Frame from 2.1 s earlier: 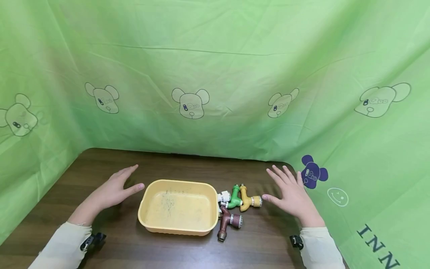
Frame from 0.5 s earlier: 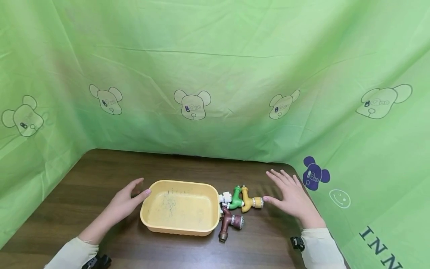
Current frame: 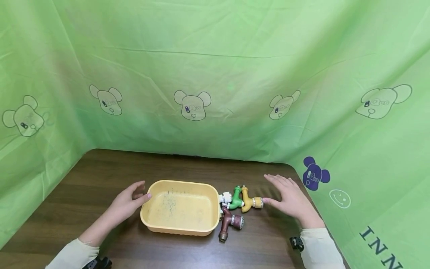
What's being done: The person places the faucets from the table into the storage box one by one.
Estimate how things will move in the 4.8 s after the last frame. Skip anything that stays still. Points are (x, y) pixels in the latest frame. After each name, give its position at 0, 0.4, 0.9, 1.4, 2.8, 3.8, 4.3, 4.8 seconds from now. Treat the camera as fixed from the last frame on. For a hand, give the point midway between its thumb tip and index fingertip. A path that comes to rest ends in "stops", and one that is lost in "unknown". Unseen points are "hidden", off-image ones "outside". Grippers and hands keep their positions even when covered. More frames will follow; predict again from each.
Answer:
left hand: (159, 187) (161, 191) (162, 194) stops
right hand: (275, 188) (274, 189) (273, 191) (273, 194) (270, 198) (268, 201) stops

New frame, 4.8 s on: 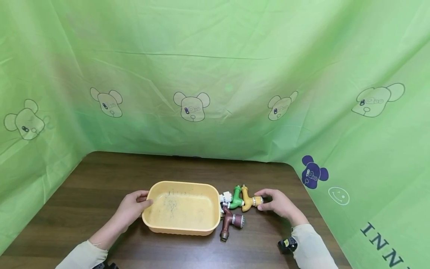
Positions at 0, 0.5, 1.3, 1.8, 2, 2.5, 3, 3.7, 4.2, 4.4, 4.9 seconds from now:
yellow faucet: (249, 201) (249, 201) (250, 197) (249, 193) (249, 192) (246, 190) (243, 189) (235, 188) (229, 188) (227, 187) (223, 187)
right hand: (267, 202) (267, 201) (268, 197) (268, 193) (268, 191) (266, 190) (263, 191) (256, 188) (250, 187) (248, 187) (243, 187)

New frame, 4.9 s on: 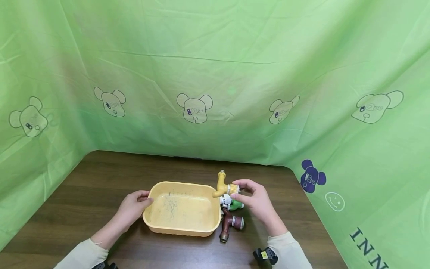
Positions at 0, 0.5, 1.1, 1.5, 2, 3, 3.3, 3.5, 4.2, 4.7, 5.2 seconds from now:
yellow faucet: (224, 188) (217, 188) (209, 188) (203, 189) (195, 189) (185, 188) (181, 191) (179, 194) (169, 198) (164, 201) (163, 203)
right hand: (244, 189) (237, 188) (229, 189) (223, 189) (215, 189) (204, 189) (200, 191) (198, 194) (188, 198) (182, 200) (180, 203)

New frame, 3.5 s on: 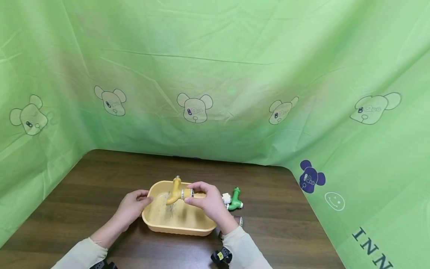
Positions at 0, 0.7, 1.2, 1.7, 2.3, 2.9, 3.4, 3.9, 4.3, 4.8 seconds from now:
yellow faucet: (178, 193) (168, 197) (164, 200) (162, 202) (159, 206) (159, 208) stops
right hand: (197, 193) (187, 197) (181, 199) (180, 202) (176, 207) (176, 210) (176, 212) (177, 213) (176, 212) (177, 207)

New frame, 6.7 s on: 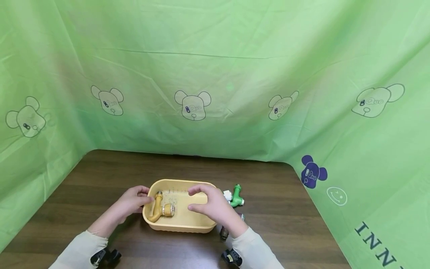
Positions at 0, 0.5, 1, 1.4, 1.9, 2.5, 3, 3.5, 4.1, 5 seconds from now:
right hand: (200, 199) (212, 196) (224, 196) (230, 195) (235, 197) (240, 200) (244, 201) (247, 203) (248, 204) (248, 208)

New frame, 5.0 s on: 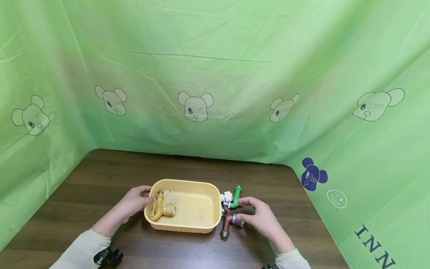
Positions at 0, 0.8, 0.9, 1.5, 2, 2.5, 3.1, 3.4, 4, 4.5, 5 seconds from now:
right hand: (248, 208) (247, 211) (247, 211) (248, 215) (248, 218) (248, 219) (248, 221) (248, 220) (248, 219) (249, 216) (249, 213)

